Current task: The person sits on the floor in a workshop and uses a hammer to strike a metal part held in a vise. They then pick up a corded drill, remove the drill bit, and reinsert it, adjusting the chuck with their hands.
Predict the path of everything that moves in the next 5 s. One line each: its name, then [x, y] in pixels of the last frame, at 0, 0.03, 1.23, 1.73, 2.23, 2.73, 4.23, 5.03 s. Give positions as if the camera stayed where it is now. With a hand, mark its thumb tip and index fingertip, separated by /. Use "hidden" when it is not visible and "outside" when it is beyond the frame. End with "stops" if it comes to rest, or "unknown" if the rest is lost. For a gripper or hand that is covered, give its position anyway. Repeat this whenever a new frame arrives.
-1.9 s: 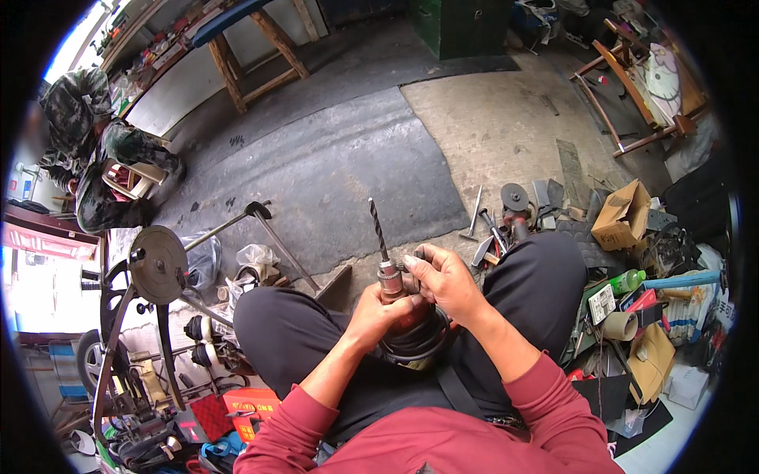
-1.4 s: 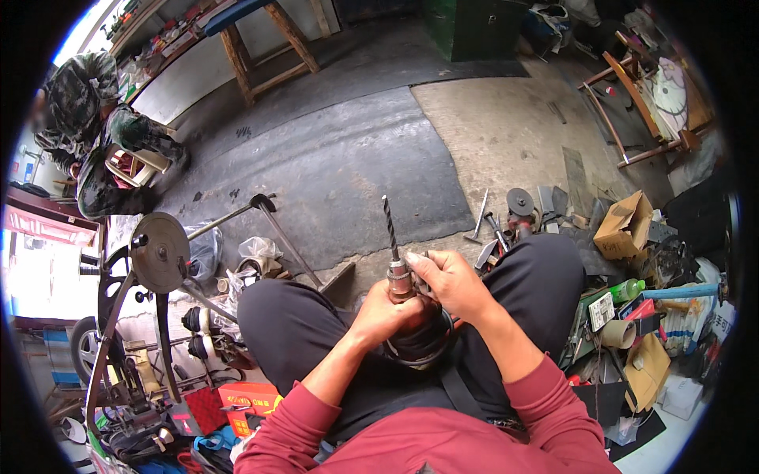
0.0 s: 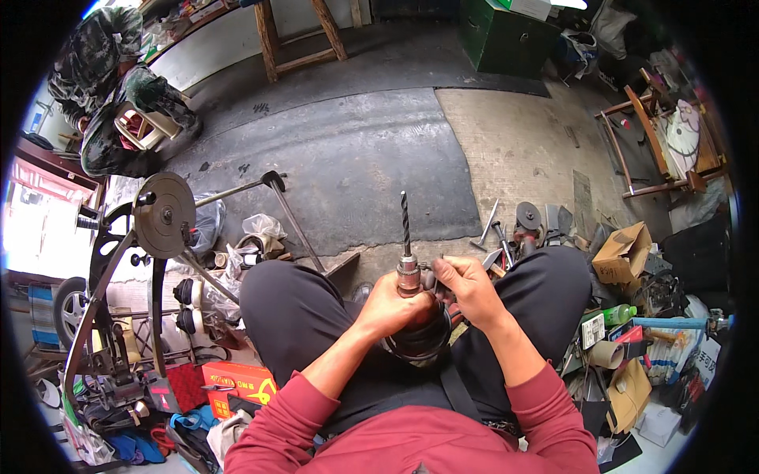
red corded drill: [416, 327] [417, 327] [420, 330] [417, 332] [416, 331] [415, 325] [424, 323] [425, 314]
large black twist drill bit: [406, 223] [406, 223] [418, 234] [419, 239] [415, 240] [429, 241] [435, 246] [428, 240]
metal chuck key: [429, 267] [430, 267] [437, 267] [435, 273] [433, 277] [437, 282] [440, 274] [435, 280]
left hand: [426, 294]/[424, 299] [426, 295]/[424, 300] [430, 300]/[429, 302] [426, 304]/[427, 303] [426, 307]/[423, 309] [435, 307]/[437, 303] [439, 305]/[446, 300] [433, 302]/[427, 304]
right hand: [434, 261]/[436, 290] [434, 260]/[435, 289] [439, 266]/[438, 289] [435, 273]/[435, 292] [436, 281]/[439, 273] [440, 276]/[439, 297] [445, 271]/[442, 290] [441, 281]/[435, 279]

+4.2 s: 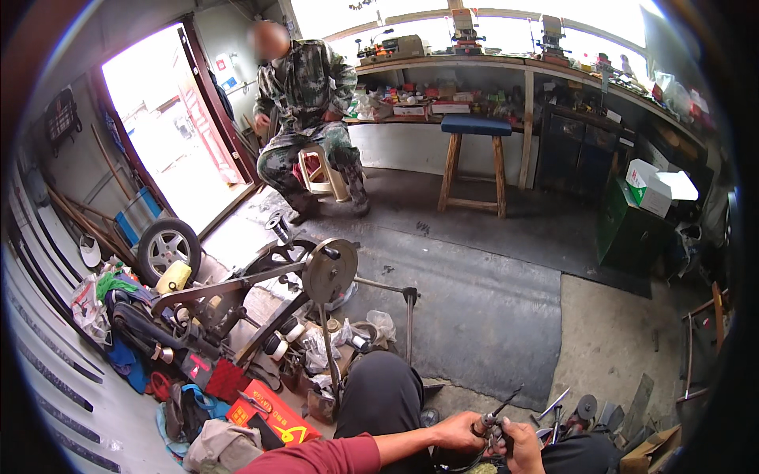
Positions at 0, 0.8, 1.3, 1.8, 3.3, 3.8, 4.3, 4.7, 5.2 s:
large black twist drill bit: [508, 401] [505, 395] [504, 386] [495, 392] [489, 398] [487, 390] [487, 399] [491, 404] [501, 389]
left hand: [486, 444]/[493, 442] [482, 441]/[477, 440] [485, 435]/[486, 433] [477, 442]/[481, 438] [473, 444]/[475, 442] [479, 437]/[481, 434] [475, 443]/[476, 441] [481, 441]/[480, 440] [488, 437]/[502, 415]
right hand: [504, 422]/[494, 435] [499, 425]/[496, 422] [507, 419]/[498, 432] [500, 416]/[486, 435] [489, 427]/[490, 425] [500, 417]/[484, 435] [489, 425]/[488, 427] [496, 427]/[500, 421] [503, 419]/[500, 416]

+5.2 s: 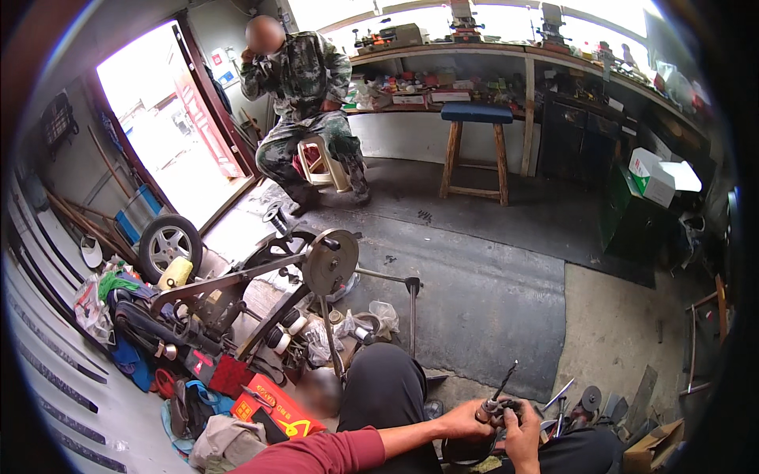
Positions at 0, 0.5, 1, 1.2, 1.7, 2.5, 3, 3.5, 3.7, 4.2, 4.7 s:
red corded drill: [470, 440] [470, 442] [471, 445] [463, 450] [460, 426] [449, 418] [447, 421] [444, 424] [445, 426] [449, 427] [457, 429]
large black twist drill bit: [505, 380] [511, 385] [513, 395] [539, 391] [634, 446] hidden hidden hidden hidden hidden hidden
thin metal drill bit: hidden hidden hidden hidden hidden hidden hidden hidden hidden outside [629, 443]
left hand: [492, 429]/[506, 407] [488, 435]/[483, 431] [490, 445]/[489, 440] [489, 449]/[486, 441] [469, 411]/[474, 405] [457, 401]/[463, 394] [456, 403]/[461, 396] [455, 406]/[459, 397] [455, 407]/[460, 399] [458, 410]/[463, 402] [467, 415]/[473, 408]
right hand: [508, 411]/[504, 408] [507, 409]/[514, 400] [510, 399]/[508, 399] [537, 392]/[531, 392] [630, 452]/[628, 448] unknown

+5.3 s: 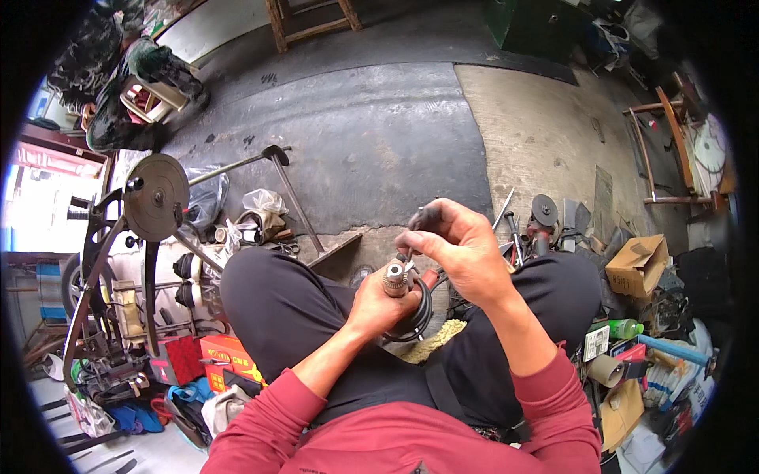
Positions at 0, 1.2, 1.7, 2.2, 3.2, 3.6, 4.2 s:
thin metal drill bit: [407, 257] [409, 252] [406, 253] [398, 242] hidden hidden [386, 248]
right hand: [412, 235]/[412, 231] [407, 261]/[411, 256] [403, 260]/[409, 258] [404, 286]/[400, 255] [381, 286]/[405, 259] [383, 286]/[400, 256] [389, 287]/[405, 260]

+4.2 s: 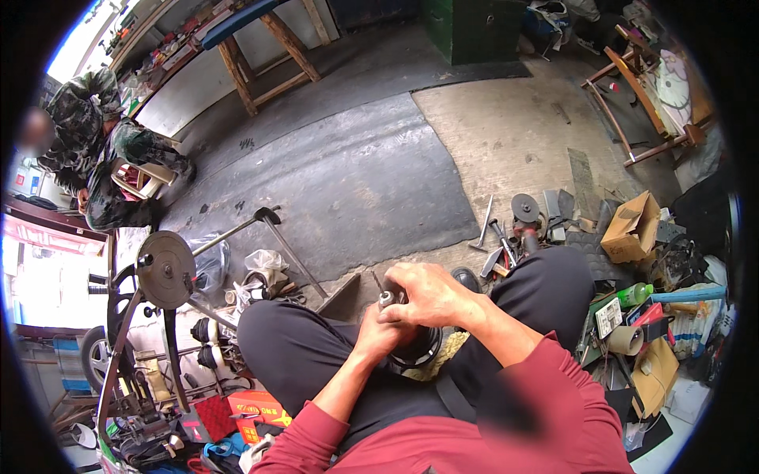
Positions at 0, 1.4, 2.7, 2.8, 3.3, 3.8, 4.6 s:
thin metal drill bit: [378, 282] [388, 281] [396, 277] [390, 279] hidden hidden hidden
left hand: [410, 317]/[409, 311] [414, 318]/[413, 308] [422, 314]/[422, 313] stops
right hand: [383, 316]/[394, 289] [391, 304]/[393, 286] [394, 302]/[390, 286] [396, 292]/[394, 285] [398, 286]/[399, 287] [397, 310]/[397, 285] [395, 317]/[404, 289]

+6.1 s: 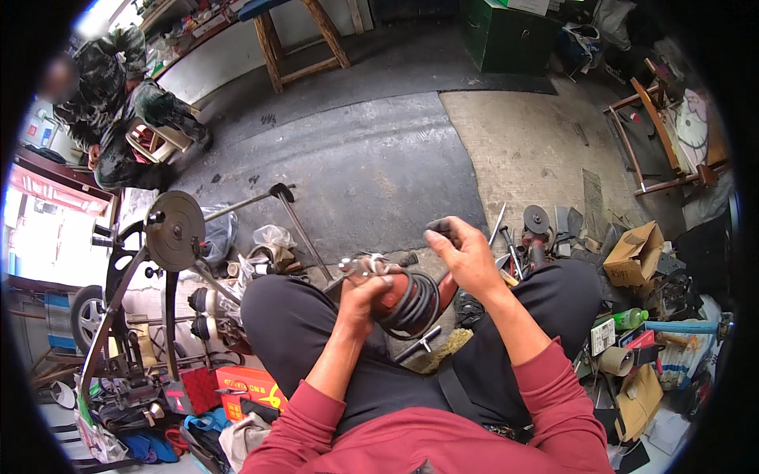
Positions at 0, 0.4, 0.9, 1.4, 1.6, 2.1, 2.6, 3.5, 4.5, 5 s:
red corded drill: [402, 301] [383, 277] [390, 276] [403, 275] [407, 270] [409, 285] [419, 320] stops
thin metal drill bit: [327, 264] [268, 263] [297, 262] [309, 259] [309, 256] [327, 247] [416, 248] hidden [422, 250] hidden
left hand: [389, 279]/[389, 272] [315, 258]/[325, 256] [327, 247]/[347, 254] [343, 247]/[363, 254] [353, 248]/[380, 246] [382, 258]/[383, 257] [431, 291]/[431, 283] [430, 296]/[429, 284] [431, 296]/[426, 290] [431, 297]/[427, 291]
right hand: [429, 237]/[430, 234] [459, 222]/[443, 230] [436, 232]/[433, 240] [450, 235]/[443, 242] [453, 232]/[444, 239] [456, 227]/[460, 214] [411, 287]/[415, 269] [412, 292]/[424, 277] [414, 287]/[418, 269] [419, 283]/[418, 267]

